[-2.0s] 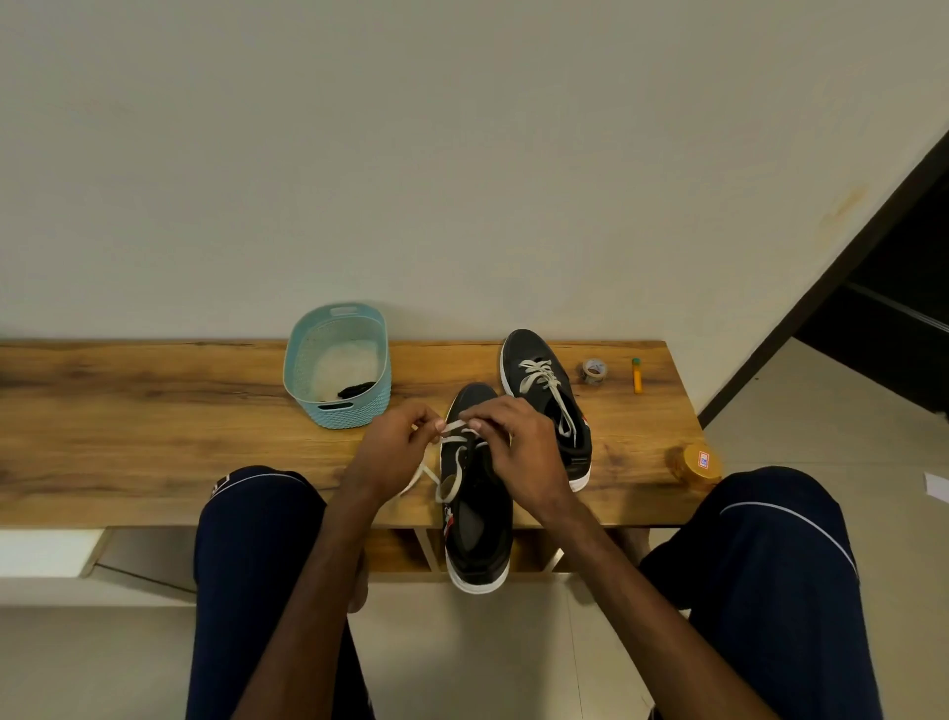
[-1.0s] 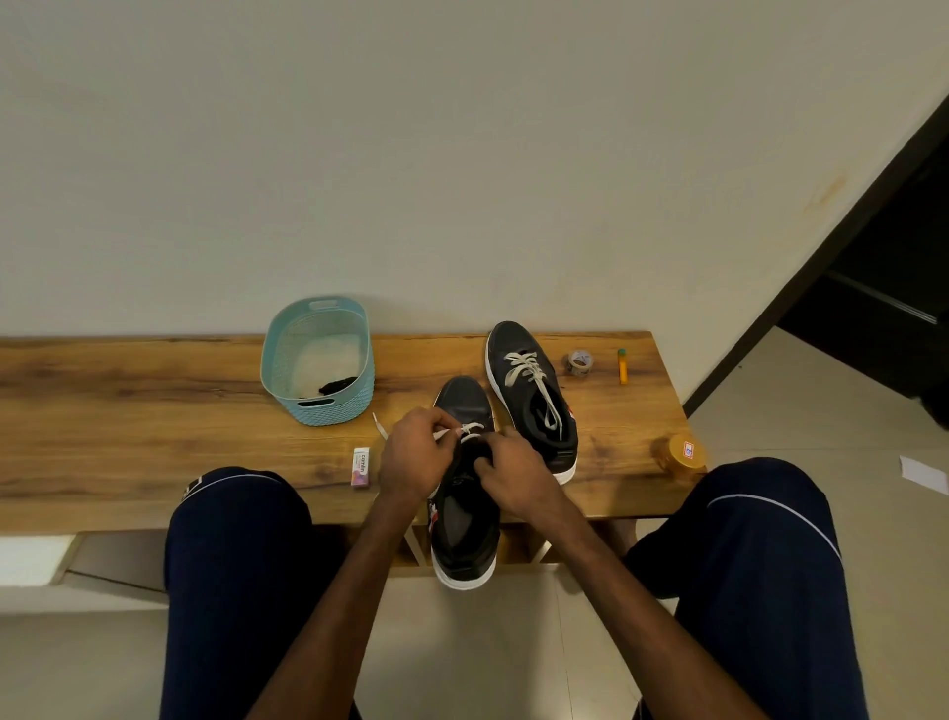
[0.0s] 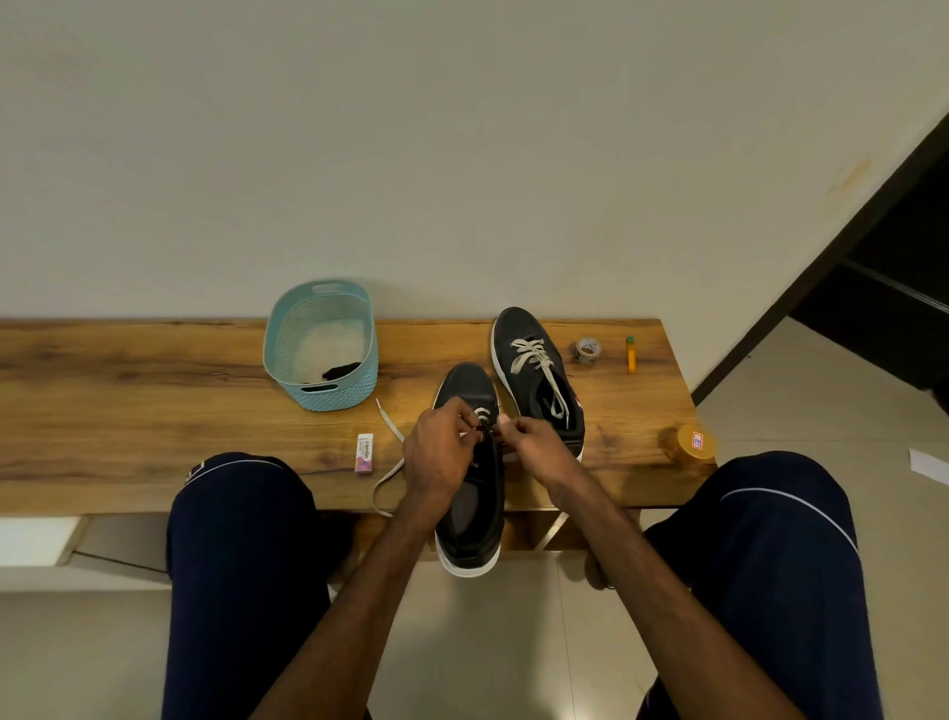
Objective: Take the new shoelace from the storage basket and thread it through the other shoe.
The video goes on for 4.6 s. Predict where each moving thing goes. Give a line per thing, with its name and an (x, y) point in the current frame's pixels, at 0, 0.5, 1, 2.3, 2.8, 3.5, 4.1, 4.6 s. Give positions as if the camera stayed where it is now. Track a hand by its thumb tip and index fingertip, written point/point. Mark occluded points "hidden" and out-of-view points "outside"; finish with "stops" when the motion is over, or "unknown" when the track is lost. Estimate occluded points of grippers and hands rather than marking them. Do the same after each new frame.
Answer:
white flat shoelace: (477, 420) (479, 415) (471, 426) (466, 428) (466, 427) (493, 439) (485, 427) (495, 434)
left hand: (477, 430)/(477, 419) (493, 420)/(475, 411) (482, 448)/(468, 420) (459, 452)/(450, 438) (437, 433)/(427, 433) (477, 404)/(506, 457) (479, 406)/(495, 425) (468, 425)/(464, 420)
right hand: (495, 422)/(486, 436) (526, 385)/(524, 388) (484, 430)/(493, 435) (490, 432)/(499, 437) (505, 415)/(516, 419) (525, 366)/(525, 392) (501, 396)/(490, 415) (515, 383)/(502, 377)

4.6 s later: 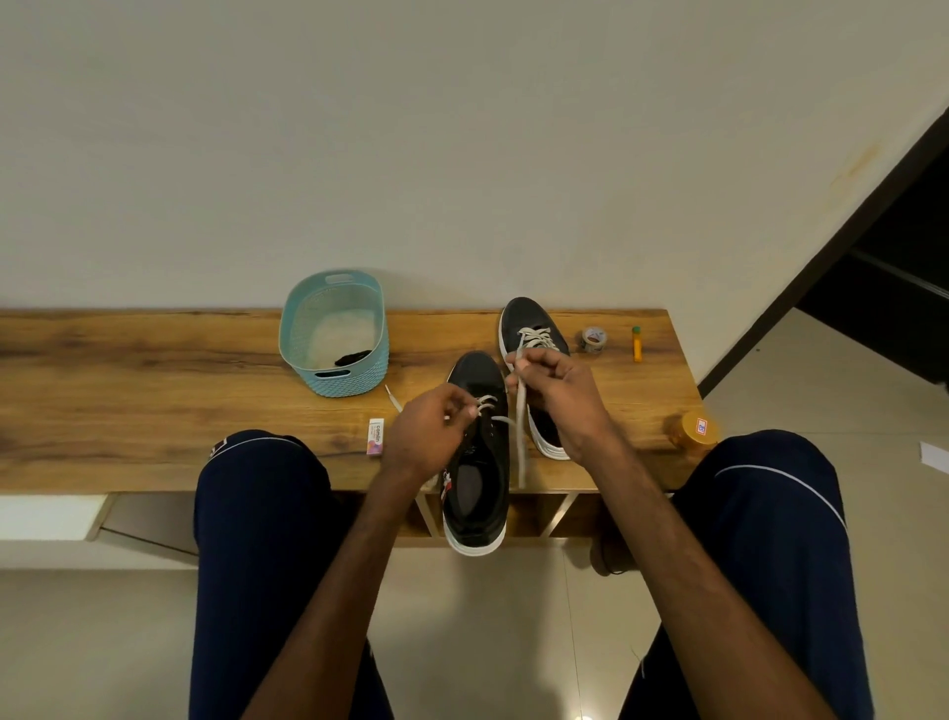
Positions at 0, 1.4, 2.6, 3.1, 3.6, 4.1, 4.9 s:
white flat shoelace: (501, 416) (473, 409) (452, 412) (461, 421) (459, 416) (444, 392) (437, 412)
left hand: (475, 407)/(472, 403) (443, 420)/(454, 421) (397, 352)/(412, 366) (430, 429)/(418, 443) (424, 372)/(441, 381) (385, 355)/(413, 344) (379, 383)/(403, 374)
right hand: (521, 366)/(508, 361) (467, 417)/(468, 421) (470, 443)/(503, 399) (471, 446)/(502, 402) (456, 428)/(479, 393) (427, 432)/(422, 408) (452, 411)/(447, 409)

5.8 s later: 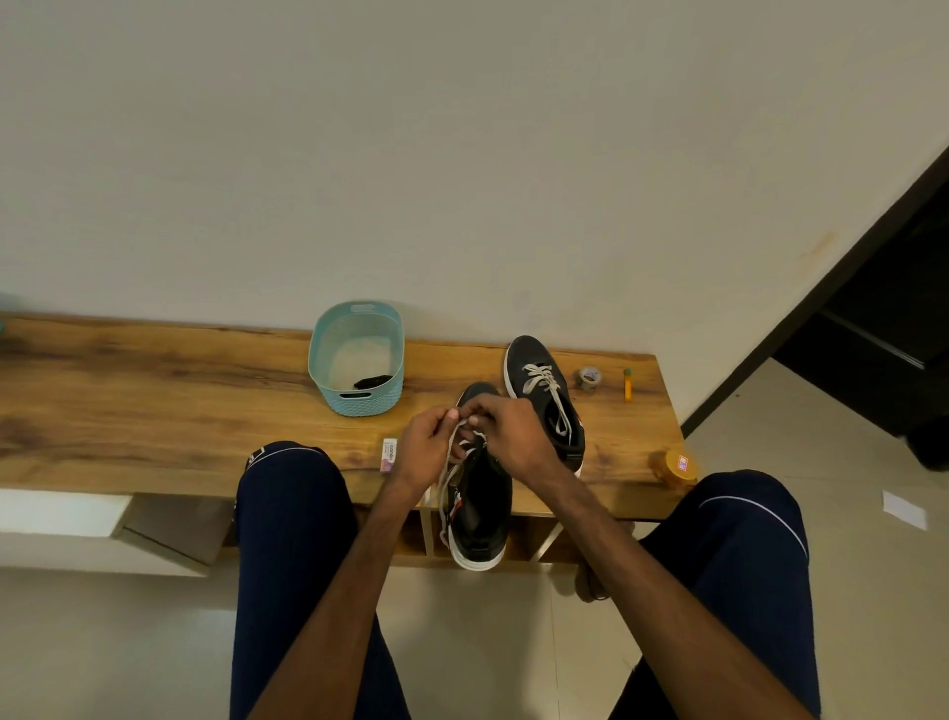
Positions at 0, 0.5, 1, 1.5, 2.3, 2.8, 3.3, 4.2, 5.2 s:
white flat shoelace: (464, 434) (471, 437) (484, 437) (488, 438) (494, 437) (493, 440) (490, 444) stops
left hand: (455, 415)/(468, 420) (458, 424)/(461, 421) (482, 450)/(483, 443) (495, 454)/(496, 445) (498, 459)/(493, 437) (497, 465)/(491, 438) (491, 468)/(450, 426) (487, 465)/(449, 442) (462, 449)/(460, 466)
right hand: (473, 417)/(463, 416) (483, 424)/(491, 413) (505, 456)/(501, 453) (518, 460)/(507, 453) (509, 450)/(504, 450) (506, 452)/(505, 449) (525, 435)/(522, 437) (537, 464)/(540, 482) (506, 454)/(510, 458)

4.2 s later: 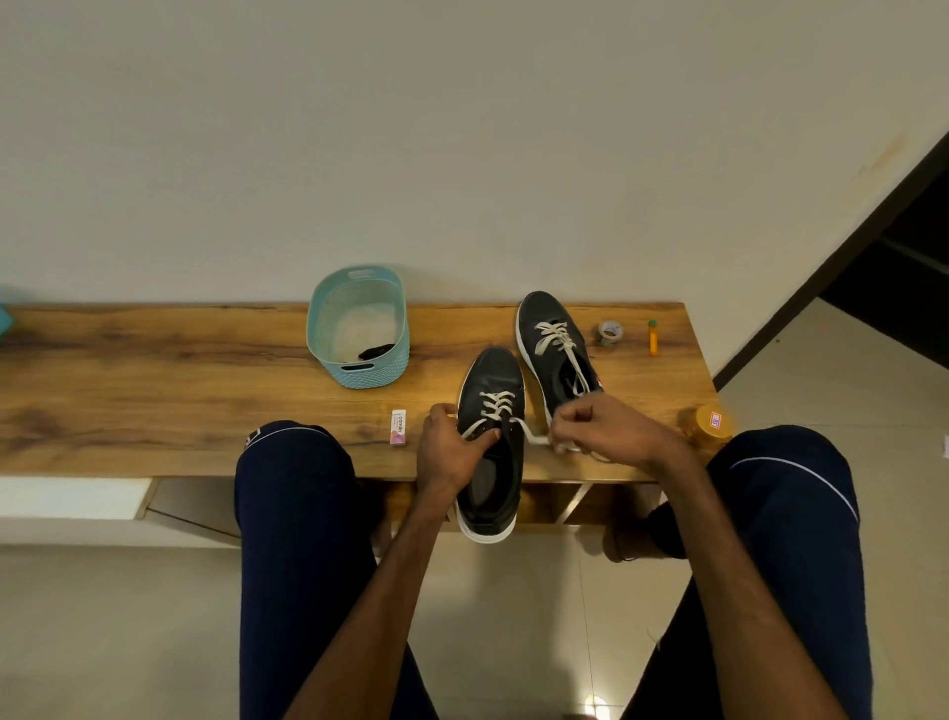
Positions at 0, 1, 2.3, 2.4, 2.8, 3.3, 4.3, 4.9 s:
left hand: (498, 433)/(457, 411) (471, 417)/(470, 435) (494, 435)/(483, 409) (495, 434)/(485, 409) (493, 434)/(489, 412) (493, 449)/(490, 429) (474, 423)/(468, 413) (474, 424)/(468, 415)
right hand: (549, 432)/(554, 450) (517, 421)/(523, 425) (517, 423)/(518, 443) (520, 425)/(519, 448) (510, 424)/(515, 416) (518, 429)/(517, 445) (504, 421)/(506, 411) (505, 410)/(511, 432)

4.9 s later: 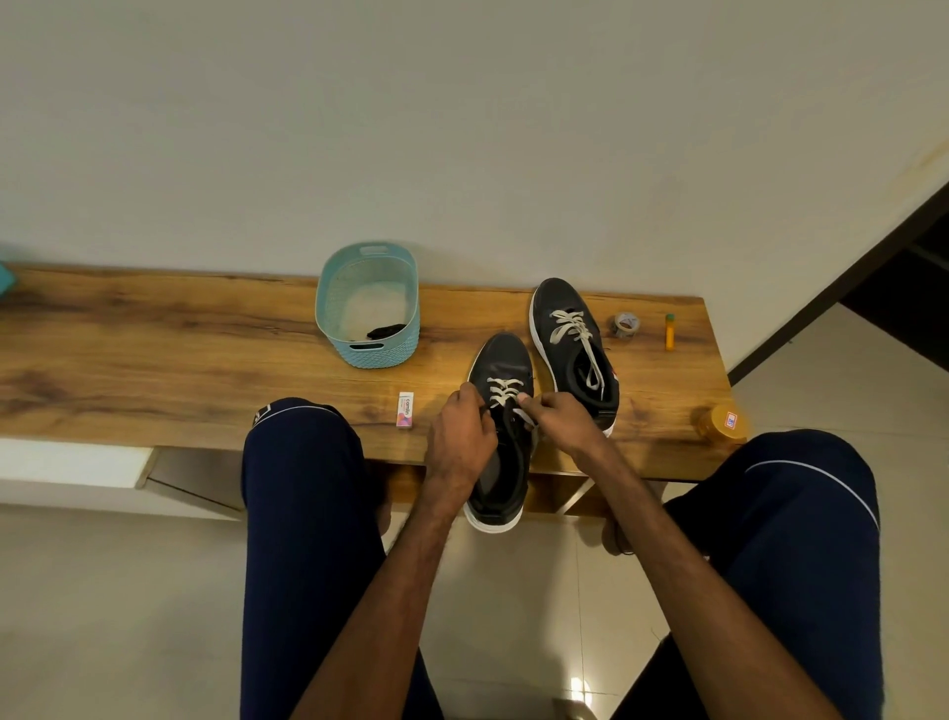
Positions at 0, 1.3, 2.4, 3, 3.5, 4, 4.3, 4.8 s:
left hand: (484, 411)/(478, 401) (557, 457)/(566, 466) (511, 422)/(507, 417) (482, 416)/(478, 406) (476, 414)/(477, 406) (437, 376)/(444, 375) (329, 349)/(338, 348) (450, 405)/(459, 404)
right hand: (517, 399)/(521, 421) (591, 381)/(572, 371) (517, 425)/(514, 428) (512, 406)/(512, 408) (495, 407)/(499, 403) (476, 437)/(512, 386) (478, 437)/(529, 382) (481, 439)/(530, 385)

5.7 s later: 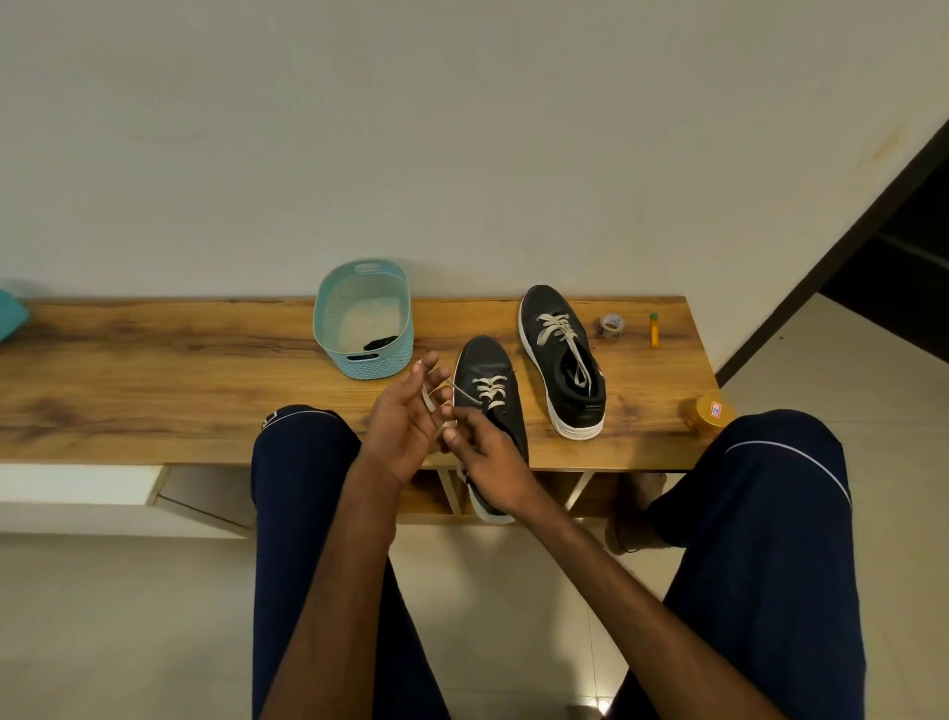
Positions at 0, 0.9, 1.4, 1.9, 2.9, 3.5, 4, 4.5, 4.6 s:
white flat shoelace: (477, 396) (490, 393) (490, 393) (491, 391) (495, 398) (498, 398) (497, 401) stops
left hand: (421, 368)/(440, 359) (488, 411)/(502, 409) (487, 407)/(484, 404) (500, 405)/(493, 401) (498, 423)/(445, 397) (494, 422)/(467, 425) (449, 364)/(471, 387) (468, 296)/(471, 260) (465, 288)/(444, 241)
right hand: (445, 434)/(438, 423) (499, 410)/(506, 408) (513, 411)/(509, 407) (519, 411)/(514, 407) (581, 345)/(571, 347) (553, 368)/(548, 382) (561, 392)/(545, 385) (515, 271)/(507, 259) (499, 258)/(490, 244)

